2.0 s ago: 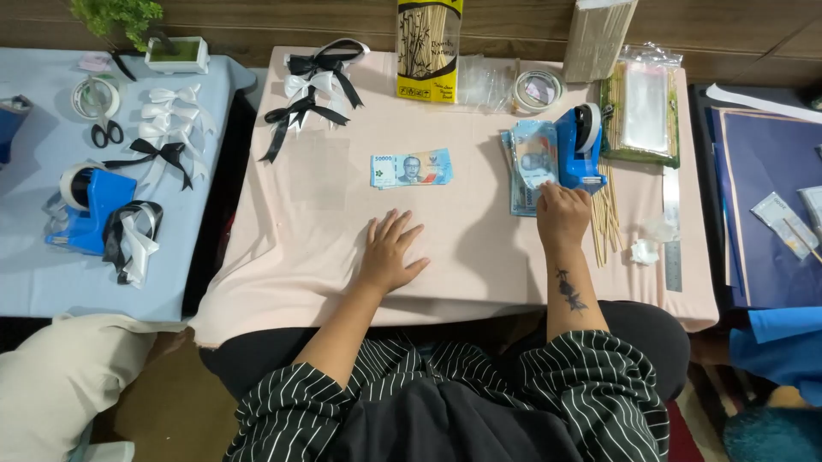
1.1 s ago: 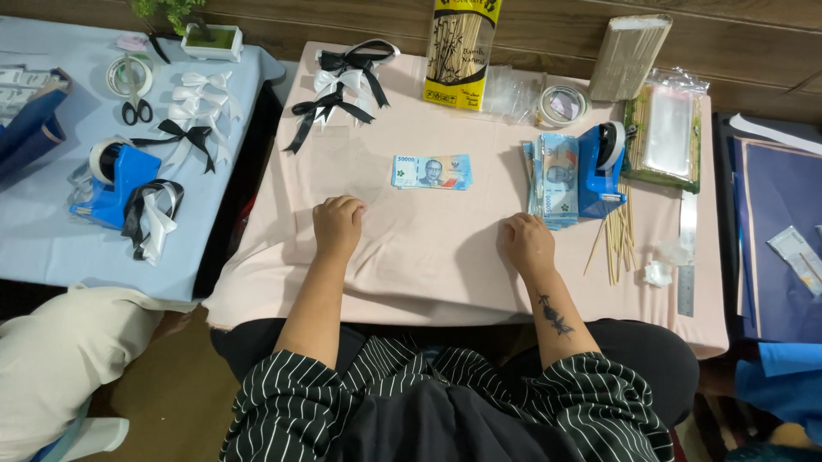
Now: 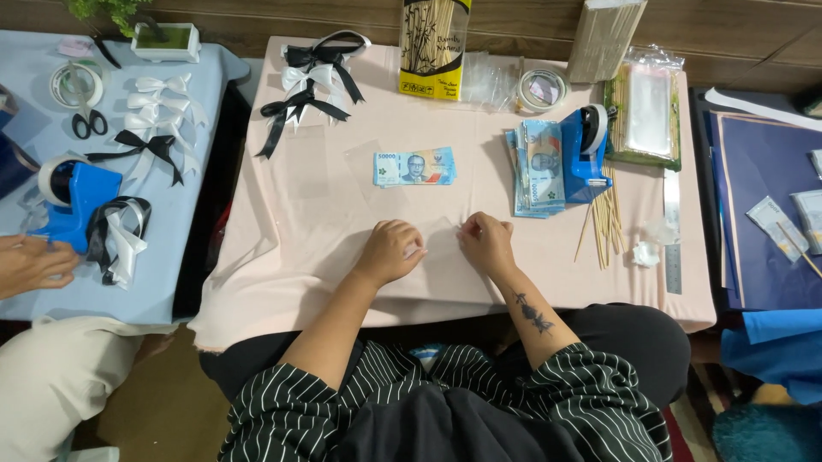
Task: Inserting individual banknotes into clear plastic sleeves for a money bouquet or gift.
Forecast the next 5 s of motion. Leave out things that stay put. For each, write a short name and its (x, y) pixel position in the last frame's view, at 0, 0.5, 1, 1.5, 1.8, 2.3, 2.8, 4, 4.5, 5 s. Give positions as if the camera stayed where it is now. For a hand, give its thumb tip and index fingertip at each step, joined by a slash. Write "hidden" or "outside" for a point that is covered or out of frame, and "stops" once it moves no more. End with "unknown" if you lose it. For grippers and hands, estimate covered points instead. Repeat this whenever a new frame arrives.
blue 50000 rupiah banknote: (415, 167) (415, 167) (415, 167) (415, 167) (415, 167) (415, 167) (415, 167) (482, 257) (491, 223) (474, 223)
clear plastic sleeve: (439, 246) (432, 241) (434, 252) (432, 260) (446, 240) (431, 250) (406, 261) (421, 229) (416, 242) (406, 247)
left hand: (422, 252)/(420, 248) (437, 243)/(438, 238) (436, 244)/(439, 243) (433, 254)/(437, 252) (420, 227)/(413, 198) (439, 247)/(447, 238) (429, 246)/(431, 236) (419, 234)/(427, 213) (415, 233)/(427, 210) (417, 239)/(423, 229)
right hand: (461, 239)/(464, 233) (436, 247)/(444, 233) (440, 248)/(441, 241) (456, 241)/(457, 240) (468, 227)/(467, 229) (454, 235)/(451, 211) (448, 242)/(449, 237) (491, 246)/(491, 225) (511, 232)/(511, 218) (491, 233)/(492, 223)

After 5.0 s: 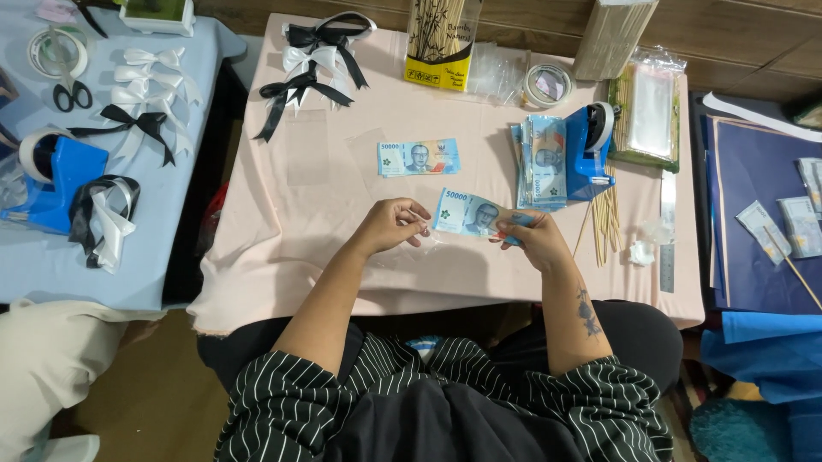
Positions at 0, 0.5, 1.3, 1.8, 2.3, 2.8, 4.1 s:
blue 50000 rupiah banknote: (479, 216) (477, 213) (478, 210) (475, 211) (468, 230) (469, 238) (469, 244)
clear plastic sleeve: (414, 237) (408, 241) (405, 239) (404, 240) (398, 240) (396, 246) (398, 256)
right hand: (495, 226)/(496, 216) (492, 223)/(493, 213) (494, 222)/(496, 213) (490, 222)/(492, 213) (486, 238)/(484, 226) (490, 244)/(485, 229) (491, 245)/(485, 233)

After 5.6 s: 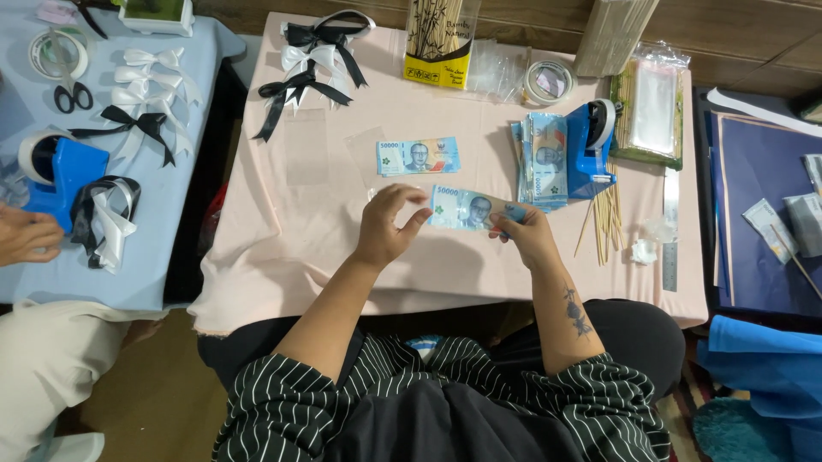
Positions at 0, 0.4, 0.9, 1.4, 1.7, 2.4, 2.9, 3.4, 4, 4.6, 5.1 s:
blue 50000 rupiah banknote: (475, 210) (468, 204) (456, 209) (444, 206) (444, 205) (441, 207) (431, 204) (427, 207) (429, 206) (435, 204) (423, 202)
clear plastic sleeve: (405, 204) (411, 187) (410, 193) (404, 193) (408, 195) (422, 201) (422, 202) (424, 206) (426, 205) (433, 204) (423, 202)
left hand: (432, 210)/(427, 198) (436, 210)/(416, 181) (432, 216)/(406, 186) (438, 214)/(420, 201) (446, 220)/(433, 204) (446, 224)/(429, 215) (454, 223)/(432, 204) (459, 233)/(447, 222) (462, 237)/(441, 213) (465, 231)/(442, 206) (448, 218)/(424, 196)
right hand: (491, 220)/(492, 210) (484, 216)/(489, 213) (471, 221)/(474, 216) (468, 222)/(471, 213) (471, 221)/(479, 212) (476, 222)/(484, 214) (472, 224)/(476, 214) (468, 224)/(477, 211) (465, 230)/(469, 221) (473, 228)/(479, 222) (475, 220)/(478, 214)

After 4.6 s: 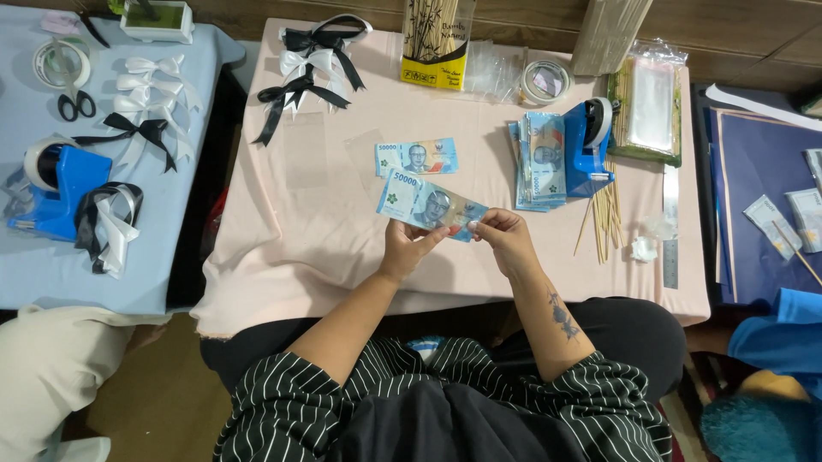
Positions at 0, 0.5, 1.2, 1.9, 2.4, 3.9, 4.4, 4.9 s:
blue 50000 rupiah banknote: (432, 205) (420, 204) (428, 208) (434, 209) (448, 208) (439, 224) (437, 226) (422, 231)
clear plastic sleeve: (430, 205) (420, 204) (428, 208) (434, 209) (448, 208) (439, 224) (437, 226) (422, 231)
left hand: (461, 232)/(438, 208) (445, 219)/(421, 197) (455, 228)/(429, 205) (463, 231)/(442, 214) (419, 204)/(408, 184) (408, 241)/(410, 240) (410, 244)/(410, 238) (441, 251)/(445, 217)
right hand: (470, 229)/(477, 223) (472, 221)/(475, 214) (467, 226)/(472, 224) (467, 221)/(475, 224) (487, 216)/(497, 215) (401, 257)/(415, 220) (452, 240)/(466, 214) (436, 248)/(450, 219)

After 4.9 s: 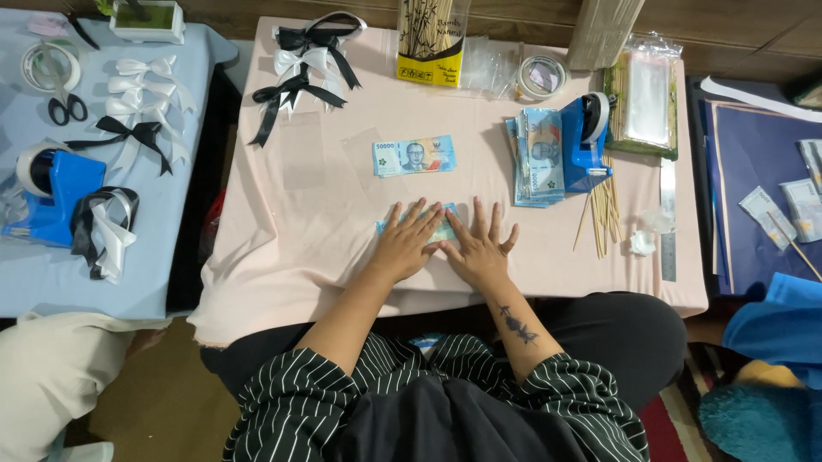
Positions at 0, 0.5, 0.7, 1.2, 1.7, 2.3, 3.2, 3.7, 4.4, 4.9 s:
blue 50000 rupiah banknote: (421, 226) (420, 225) (421, 226) (420, 226) (421, 226) (433, 232) (475, 228) (469, 195) (545, 154) (546, 154)
clear plastic sleeve: (421, 226) (420, 225) (421, 226) (420, 226) (421, 226) (433, 232) (475, 228) (469, 195) (545, 154) (546, 154)
clear plastic sleeve: (371, 166) (371, 166) (371, 166) (371, 166) (371, 166) (371, 166) (371, 166) (371, 166) (361, 172) (356, 201)
left hand: (441, 245)/(445, 212) (436, 242)/(445, 213) (437, 243)/(444, 214) (437, 241)/(447, 211) (438, 241)/(447, 213) (432, 256)/(443, 226) (446, 238)/(444, 230) (441, 221)/(438, 211) (338, 205)/(346, 196) (377, 221)/(365, 225)
right hand: (436, 243)/(449, 214) (446, 241)/(478, 202) (435, 252)/(459, 206) (430, 259)/(447, 210) (444, 281)/(455, 235) (460, 252)/(463, 244) (505, 212)/(510, 209) (459, 233)/(464, 233) (537, 192)/(550, 177) (523, 194)/(532, 184)

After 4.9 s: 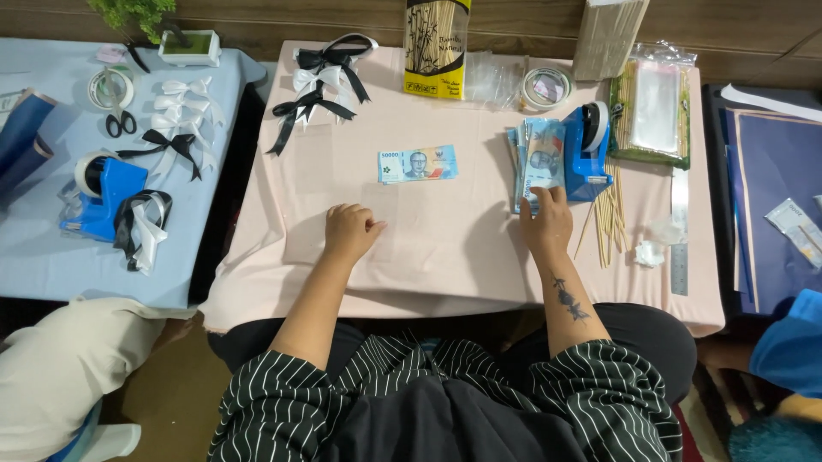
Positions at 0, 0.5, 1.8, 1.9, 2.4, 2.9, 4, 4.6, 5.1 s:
clear plastic sleeve: (362, 205) (392, 239) (416, 262) (418, 261) (434, 255) (444, 253) (445, 252) (439, 248) (449, 242)
left hand: (381, 225)/(370, 228) (389, 221)/(384, 218) (434, 248)/(429, 209) (434, 248)/(428, 209) (439, 248)/(432, 215) (438, 249)/(441, 215) (433, 245)/(430, 218) (408, 255)/(416, 223) (436, 241)/(444, 233)
right hand: (524, 201)/(533, 191) (493, 215)/(492, 208) (438, 254)/(439, 245) (438, 256)/(441, 244) (448, 244)/(454, 236) (448, 247)/(450, 244) (469, 231)/(467, 231) (475, 235)/(474, 235) (472, 224)/(468, 224)

